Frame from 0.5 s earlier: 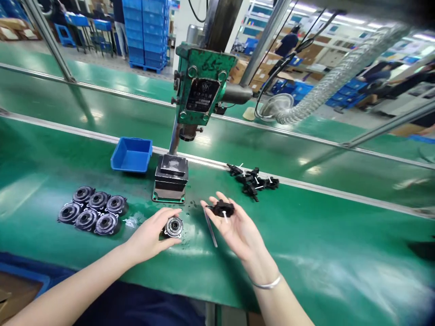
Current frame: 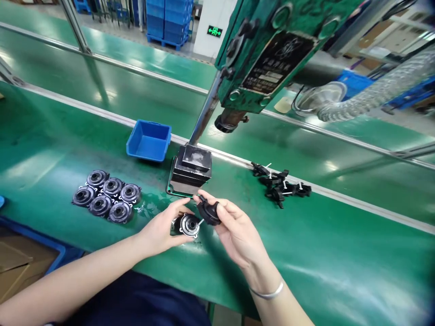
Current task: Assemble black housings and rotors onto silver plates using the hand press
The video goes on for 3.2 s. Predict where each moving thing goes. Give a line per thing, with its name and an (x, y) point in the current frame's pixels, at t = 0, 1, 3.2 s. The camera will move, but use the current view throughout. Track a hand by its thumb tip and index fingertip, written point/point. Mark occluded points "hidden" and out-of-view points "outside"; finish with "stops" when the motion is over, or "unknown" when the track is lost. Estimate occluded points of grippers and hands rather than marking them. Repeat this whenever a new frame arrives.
black round housing with silver plate: (189, 225) (189, 231) (193, 159)
black cover with white shaft: (209, 212) (199, 227) (199, 154)
left hand: (192, 240)/(190, 200) (193, 240)/(197, 220) (210, 174)/(207, 151)
right hand: (217, 206)/(210, 204) (194, 229)/(196, 219) unknown

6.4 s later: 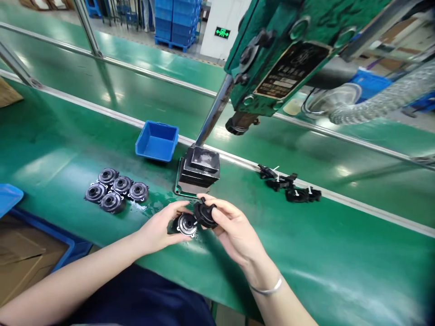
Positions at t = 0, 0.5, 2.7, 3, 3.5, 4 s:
black round housing with silver plate: (186, 224) (180, 222) hidden (300, 234) outside outside
black round housing with silver plate: (139, 191) (139, 191) (139, 191) (139, 191) (140, 190) (173, 217)
black cover with white shaft: (205, 214) (187, 219) hidden (294, 227) outside outside
left hand: (191, 240)/(190, 203) (192, 242)/(191, 206) (217, 170)/(216, 148) (235, 220)/(244, 201) (139, 190)/(149, 180) (173, 224)/(185, 202)
right hand: (212, 211)/(207, 205) (194, 226)/(189, 219) unknown

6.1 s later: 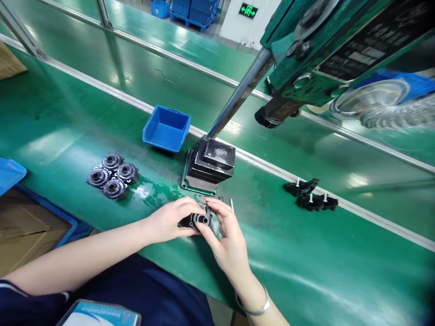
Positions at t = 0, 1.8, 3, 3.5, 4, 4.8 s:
black round housing with silver plate: (192, 220) (244, 142) outside hidden hidden hidden
black round housing with silver plate: (114, 188) (114, 188) (114, 188) (114, 188) (110, 191) (202, 220)
black cover with white shaft: (201, 219) (247, 134) outside hidden hidden hidden
black cover with white shaft: (308, 201) (308, 201) (308, 201) (321, 212) (341, 228) (246, 205)
left hand: (200, 233)/(206, 217) (234, 161)/(235, 132) unknown

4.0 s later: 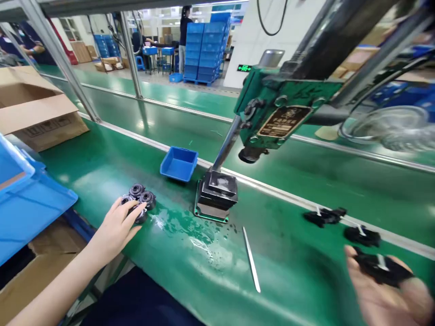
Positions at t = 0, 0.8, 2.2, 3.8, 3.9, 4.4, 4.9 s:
black round housing with silver plate: (138, 212) (214, 244) (212, 247) (222, 208) (218, 235) (214, 247) (214, 245)
black cover with white shaft: (381, 267) (258, 232) (221, 248) (232, 209) (227, 236) (224, 249) (224, 246)
left hand: (135, 221)/(144, 204) (216, 260)/(219, 222) (220, 263)/(225, 241) (232, 223)/(235, 201) (227, 250)/(230, 229) (219, 266)/(230, 248) (219, 266)/(229, 247)
right hand: (390, 264)/(383, 258) (270, 227)/(258, 225) (223, 253)/(226, 241) unknown

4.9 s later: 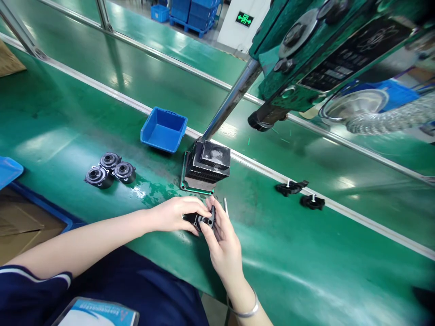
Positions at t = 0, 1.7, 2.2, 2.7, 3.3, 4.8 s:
black round housing with silver plate: (197, 219) outside hidden hidden hidden hidden
black round housing with silver plate: (124, 171) (124, 171) (124, 171) (123, 178) (195, 219) (192, 224)
black cover with white shaft: (206, 218) outside hidden hidden hidden hidden
black cover with white shaft: (313, 201) (313, 201) (313, 194) (338, 222) (235, 209) (201, 223)
right hand: (202, 225)/(213, 200) outside (311, 197)/(317, 195) (359, 225)/(343, 214) (248, 205)/(239, 203) (201, 227)/(206, 211)

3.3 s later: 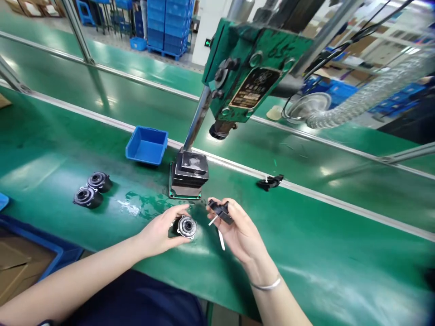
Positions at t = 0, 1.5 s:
black cover with white shaft: (220, 211) (192, 230)
left hand: (188, 241)/(188, 206) (190, 241)/(195, 224)
right hand: (227, 205)/(221, 204) (192, 233)/(194, 216)

